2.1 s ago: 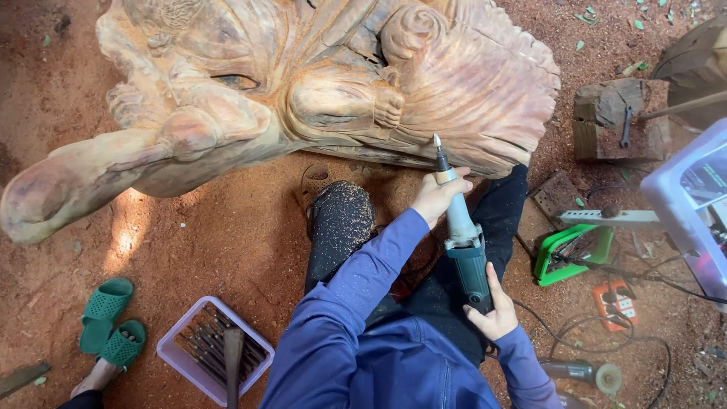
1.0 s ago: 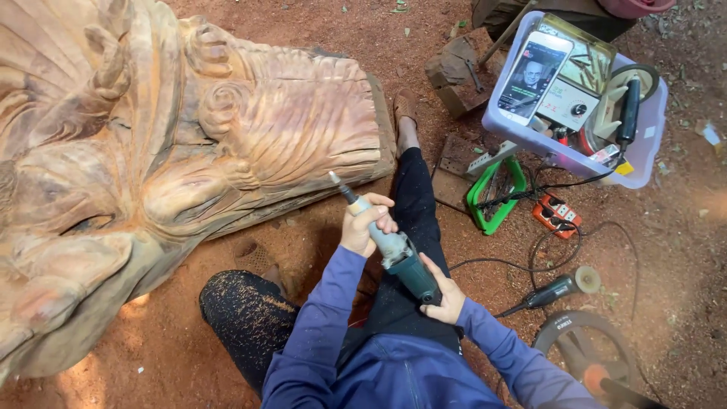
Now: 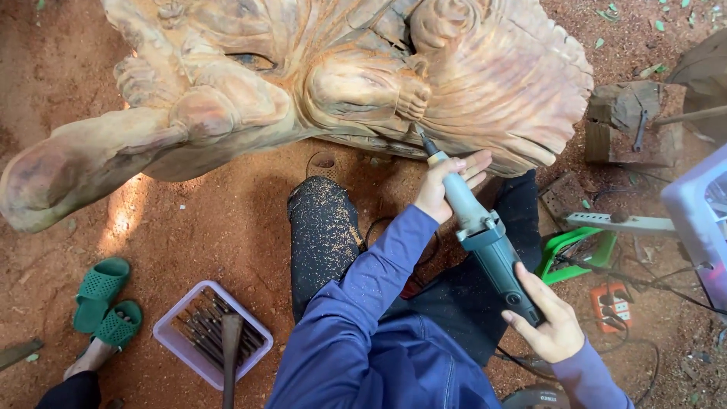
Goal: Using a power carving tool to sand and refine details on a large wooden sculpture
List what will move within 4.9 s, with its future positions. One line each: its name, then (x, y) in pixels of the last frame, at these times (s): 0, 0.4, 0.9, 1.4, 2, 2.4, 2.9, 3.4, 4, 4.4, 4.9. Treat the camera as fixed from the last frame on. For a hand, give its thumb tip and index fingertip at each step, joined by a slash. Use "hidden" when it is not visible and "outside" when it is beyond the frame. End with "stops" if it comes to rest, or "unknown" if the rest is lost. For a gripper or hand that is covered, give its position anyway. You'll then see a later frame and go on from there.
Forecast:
teal and silver die grinder: (482, 232) (483, 230) (471, 232) (471, 222) stops
left hand: (463, 164)/(486, 156) (465, 163)/(483, 156) (455, 166)/(471, 157) (451, 154)/(462, 150) (452, 155)/(462, 150) (451, 158)/(463, 151) (447, 160)/(448, 164) (446, 157)/(443, 164) (449, 157)/(447, 159) (451, 156)/(459, 149) (453, 155)/(455, 152)
right hand: (507, 314)/(519, 267) (510, 309)/(522, 262) (493, 310)/(507, 265) (497, 303)/(509, 252) (503, 307)/(513, 252) (504, 310)/(514, 254) (507, 310)/(513, 253) (511, 311)/(516, 249) (508, 313)/(517, 251) stops

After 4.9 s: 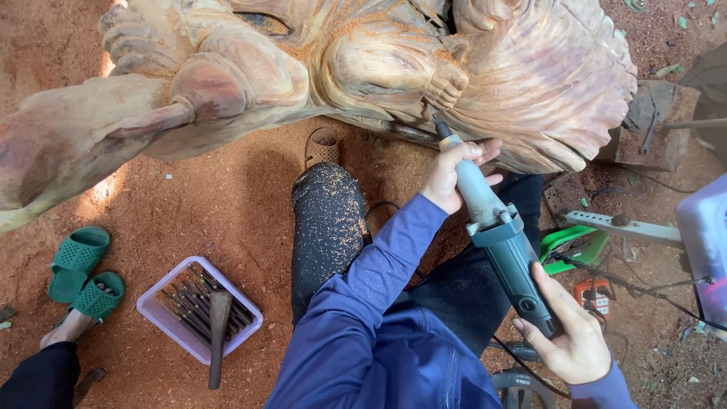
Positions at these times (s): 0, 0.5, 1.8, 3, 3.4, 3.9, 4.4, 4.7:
teal and silver die grinder: (496, 227) (491, 222) (494, 223) (494, 226) (494, 228) (462, 248) (459, 235) (461, 236)
left hand: (479, 152)/(481, 148) (470, 149)/(482, 143) (476, 148)/(475, 146) (471, 156)/(485, 143) (479, 156)/(490, 146) (469, 169)/(465, 144) (461, 158)/(465, 142) (463, 160)/(464, 141)
right hand: (519, 324)/(539, 265) (518, 316)/(534, 259) (519, 319)/(537, 260) (522, 320)/(535, 261) (517, 326)/(536, 268) (465, 338)/(492, 285) (467, 326)/(490, 274) (467, 328)/(492, 274)

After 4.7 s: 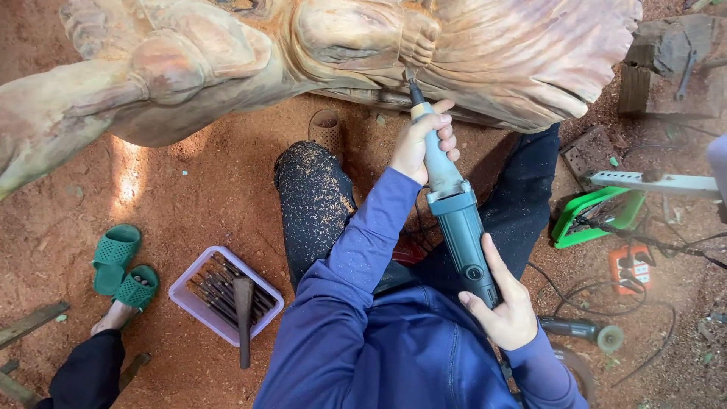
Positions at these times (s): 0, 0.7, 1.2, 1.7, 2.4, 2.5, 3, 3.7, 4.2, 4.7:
teal and silver die grinder: (453, 201) (457, 199) (459, 199) (457, 200) (454, 198) (455, 199) (491, 236) (477, 237) (506, 208) (502, 190)
left hand: (448, 119)/(453, 101) (447, 119)/(453, 100) (448, 117)/(452, 98) (449, 117)/(455, 94) (446, 116)/(455, 93) (446, 117)/(455, 94) (486, 156)/(500, 151) (479, 168)/(476, 165) (484, 130)/(481, 134) (479, 116)/(474, 115)
right hand: (465, 295)/(488, 237) (475, 297)/(495, 234) (479, 304)/(501, 235) (474, 321)/(501, 245) (472, 317)/(497, 243) (474, 317)/(496, 243) (510, 329)/(529, 264) (468, 374)/(471, 339) (541, 299)/(561, 244) (536, 280)/(555, 227)

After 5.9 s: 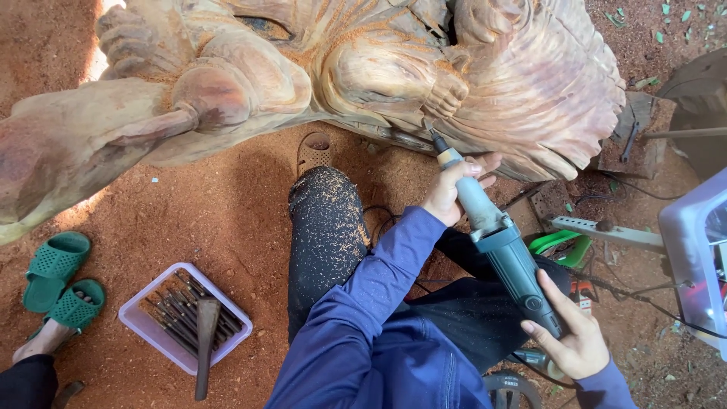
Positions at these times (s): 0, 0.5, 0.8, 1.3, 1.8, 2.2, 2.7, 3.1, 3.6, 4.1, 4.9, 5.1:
teal and silver die grinder: (496, 235) (494, 230) (497, 235) (500, 226) stops
left hand: (479, 169)/(475, 171) (479, 162)/(474, 161) (480, 164)/(477, 160) (477, 156)/(477, 157) (482, 155)/(481, 155) (478, 155)/(476, 155) (476, 156)/(474, 157) (475, 152)/(472, 155) (477, 151)/(477, 152) (481, 154)/(482, 153) (477, 154)/(476, 155) (477, 154)/(475, 156)
right hand: (526, 326)/(541, 274) (520, 320)/(538, 269) (525, 324)/(542, 271) (539, 322)/(553, 263) (541, 323)/(555, 264) (542, 323)/(555, 263) (544, 326)/(557, 265) (546, 324)/(558, 262) (540, 321)/(556, 261) stops

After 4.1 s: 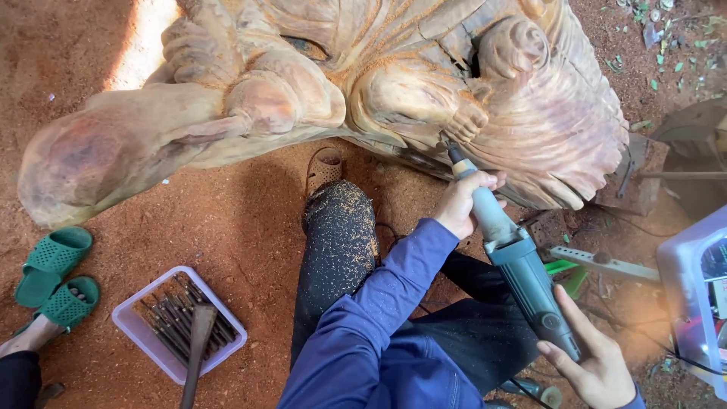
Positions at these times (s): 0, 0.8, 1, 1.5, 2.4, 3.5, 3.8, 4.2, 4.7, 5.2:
teal and silver die grinder: (511, 249) (510, 247) (511, 247) (507, 255) (498, 259) (501, 258) (503, 256) (509, 252) stops
right hand: (542, 347)/(559, 289) (543, 345)/(559, 287) (544, 345)/(560, 287) (538, 356)/(558, 300) (519, 357)/(541, 305) (523, 353)/(544, 301) (526, 350)/(548, 299) (535, 345)/(554, 292) (542, 341)/(559, 288) (545, 343)/(561, 289)

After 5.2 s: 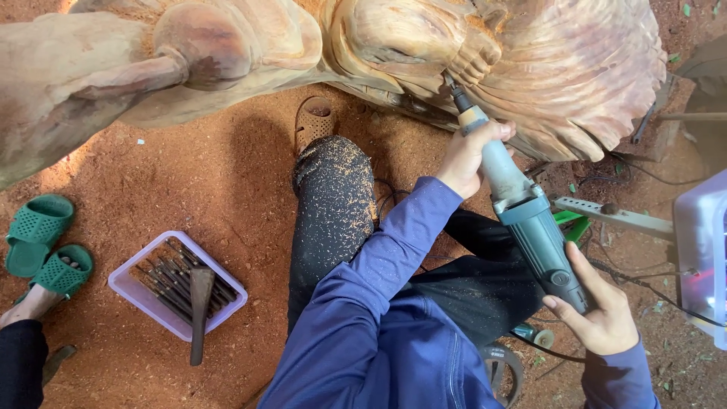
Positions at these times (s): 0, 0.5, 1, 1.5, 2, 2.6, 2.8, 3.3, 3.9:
teal and silver die grinder: (523, 207) (528, 211) (520, 212) (531, 217) (530, 214) (533, 217) (509, 209) (510, 203) (511, 200)
left hand: (508, 128)/(509, 127) (513, 135)/(504, 132) (506, 136)/(514, 132) (515, 142)/(540, 125) (510, 137)/(510, 148) (515, 140)/(532, 130) (494, 140)/(489, 135) (499, 132)/(488, 133) (501, 130)/(492, 131)
right hand: (549, 302)/(572, 247) (552, 304)/(576, 252) (542, 304)/(569, 253) (558, 314)/(582, 266) (559, 317)/(583, 263) (555, 309)/(581, 260) (534, 288)/(555, 244) (532, 279)/(552, 234) (531, 272)/(551, 229)

